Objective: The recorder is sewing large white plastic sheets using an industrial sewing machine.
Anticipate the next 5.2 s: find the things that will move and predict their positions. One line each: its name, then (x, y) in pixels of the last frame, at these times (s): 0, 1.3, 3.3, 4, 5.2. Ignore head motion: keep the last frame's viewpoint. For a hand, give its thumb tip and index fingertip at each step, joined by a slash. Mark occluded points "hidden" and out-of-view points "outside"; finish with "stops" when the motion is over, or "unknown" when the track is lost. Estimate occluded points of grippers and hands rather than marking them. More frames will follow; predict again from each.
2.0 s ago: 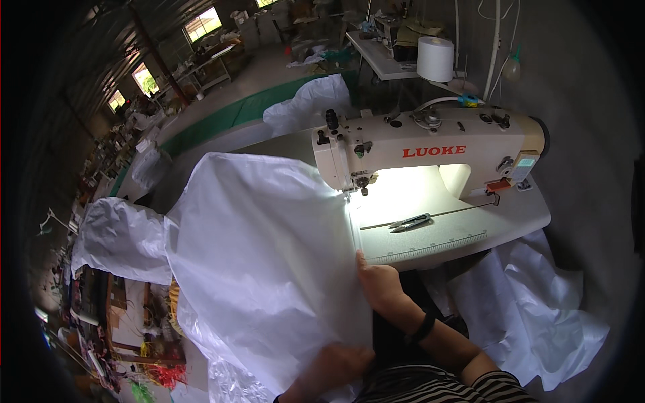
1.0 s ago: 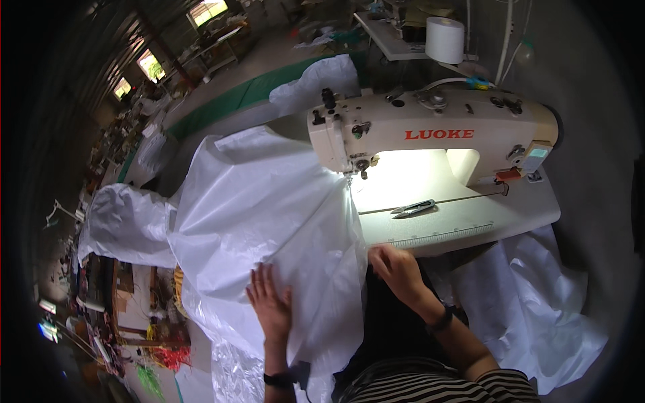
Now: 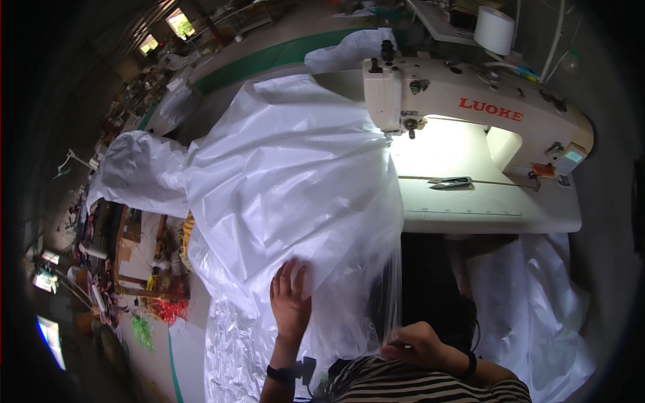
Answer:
large white plastic sheet with clear liner: (294, 196) (289, 227) (298, 254) (284, 245) (291, 195)
left hand: (302, 294)/(303, 269) (310, 359)/(315, 352) (357, 371)/(362, 367) (366, 368)/(363, 365) (372, 279)/(373, 277)
right hand: (381, 353)/(386, 349) (312, 397)/(305, 388) (369, 394)/(375, 388) (376, 343)/(370, 332) (389, 196)/(390, 175)

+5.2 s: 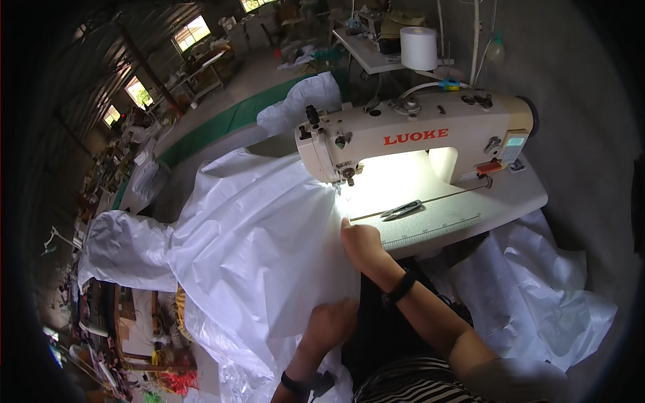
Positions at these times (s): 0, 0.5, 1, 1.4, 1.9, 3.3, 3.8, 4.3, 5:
large white plastic sheet with clear liner: (264, 257) (265, 256) (268, 256) (269, 256) (270, 250) (271, 243) (272, 241) (265, 243) (263, 246)
left hand: (353, 314)/(352, 311) (349, 284)/(351, 277) (358, 285)/(355, 285) (377, 296)/(374, 294) (349, 304)/(348, 296) (236, 234)/(230, 218) (232, 226)/(226, 208) (342, 223)/(348, 210) (340, 225)/(347, 213)
right hand: (351, 237)/(348, 218) (343, 217)/(345, 208) (331, 311)/(322, 305) (369, 263)/(368, 255) (376, 285)/(369, 265) (346, 219)/(347, 216) (347, 218)/(346, 210) (363, 219)/(361, 220) (363, 173)/(365, 177)

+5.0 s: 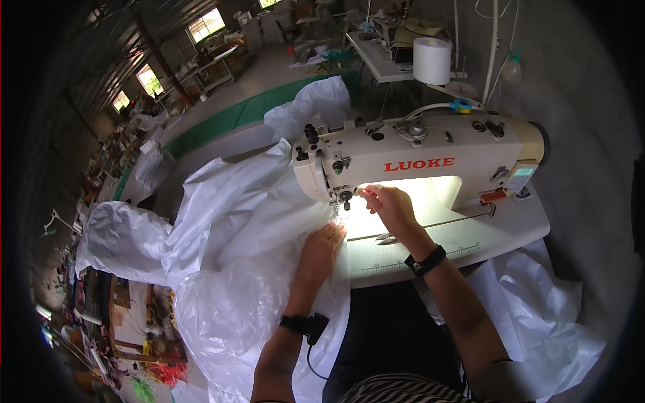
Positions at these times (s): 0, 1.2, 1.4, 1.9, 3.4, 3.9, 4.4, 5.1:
large white plastic sheet with clear liner: (257, 257) (266, 270) (265, 264) (260, 216) (257, 278) (260, 291) (267, 289) (267, 267)
left hand: (336, 242)/(344, 230) (284, 321)/(266, 309) (256, 284)/(239, 269) (231, 230)/(222, 219) (189, 358)/(192, 349) (218, 374)/(227, 364) (231, 374)/(238, 367) (256, 318)/(239, 304)
right hand: (362, 193)/(365, 196) (367, 339)/(358, 339) (364, 334)/(355, 334) (327, 306)/(323, 307) (480, 260)/(469, 259) (436, 339)/(432, 314) (340, 365)/(335, 356) (415, 309)/(420, 293)

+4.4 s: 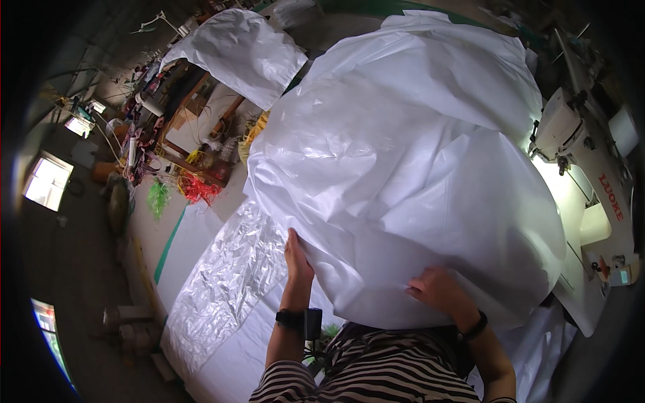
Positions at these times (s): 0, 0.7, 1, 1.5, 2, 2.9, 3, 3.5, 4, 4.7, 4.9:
large white plastic sheet with clear liner: (403, 171) (433, 153) (423, 134) (426, 133) (406, 136) (424, 121) (426, 123) (457, 157) (427, 163) (440, 154) (442, 155)
left hand: (286, 229)/(296, 226) (379, 191)/(372, 166) (343, 124)/(335, 116) (362, 177)/(366, 175) (291, 143)/(290, 144) (395, 54)/(400, 47) (379, 55)/(382, 45) (388, 213)/(409, 156) (248, 197)/(250, 193) (450, 316)/(453, 316) (438, 328)/(443, 323)
right hand: (413, 294)/(414, 283) (506, 295)/(515, 286) (437, 317)/(431, 316) (473, 272)/(473, 264) (527, 263)/(532, 252) (493, 129)/(488, 127) (488, 181)/(477, 169) (447, 364)/(434, 347) (471, 331)/(470, 325) (487, 281)/(494, 264) (487, 283)/(504, 264)

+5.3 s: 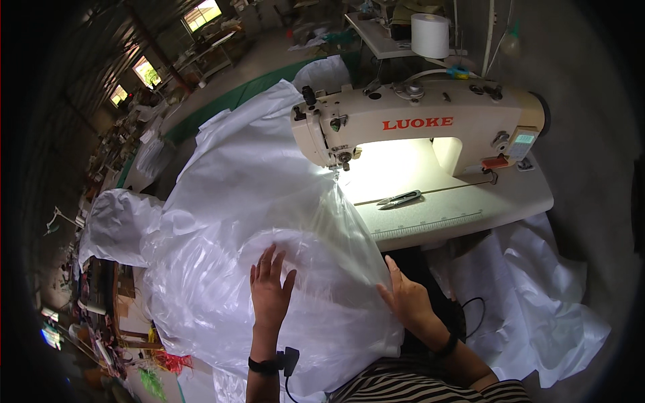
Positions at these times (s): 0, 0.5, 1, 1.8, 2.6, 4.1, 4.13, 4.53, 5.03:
large white plastic sheet with clear liner: (264, 234) (262, 229) (251, 218) (258, 229) (258, 229) (253, 225) (252, 224) (248, 218) (252, 222)
left hand: (293, 272)/(280, 249) (252, 246)/(250, 244) (243, 216)/(241, 215) (245, 266)/(235, 240) (340, 346)/(333, 331) (246, 344)/(239, 338) (246, 342)/(240, 337) (255, 310)/(257, 311) (255, 315)/(240, 304)
right hand: (382, 283)/(391, 254) (375, 283)/(373, 256) (353, 287)/(348, 259) (376, 330)/(371, 330) (364, 306)/(368, 281) (354, 290)/(352, 265) (352, 285)/(350, 260) (345, 234)/(345, 217) (358, 300)/(360, 279)

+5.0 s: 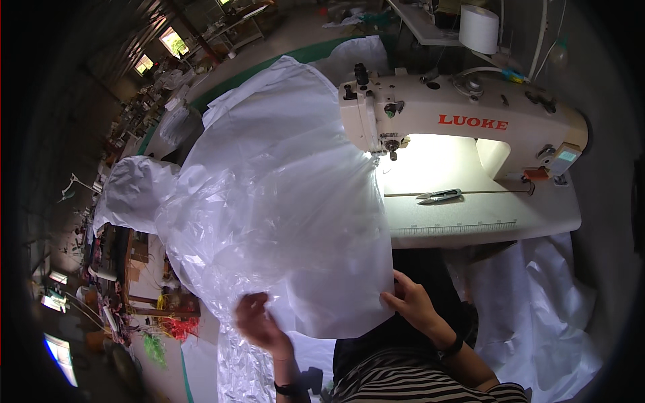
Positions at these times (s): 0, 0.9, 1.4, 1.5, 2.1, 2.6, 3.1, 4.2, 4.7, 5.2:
large white plastic sheet with clear liner: (280, 201) (283, 202) (282, 203) (279, 201) (283, 202) (281, 196) (274, 177) (272, 177) stops
left hand: (276, 302)/(261, 289) (302, 261)/(299, 258) (275, 246)/(267, 235) (286, 262)/(283, 256) (369, 358)/(376, 352) (233, 300)/(235, 284) (247, 244)/(237, 233) (360, 209)/(371, 199) (363, 201)/(372, 192) (374, 187)/(374, 183)
right hand: (382, 294)/(386, 273) (393, 306)/(397, 303) (393, 311)/(396, 307) (394, 311)/(397, 307) (395, 280)/(401, 259) (384, 286)/(386, 262) (380, 221)/(383, 199) (382, 210)/(382, 196) (382, 198)/(383, 184) (387, 192)/(384, 184)

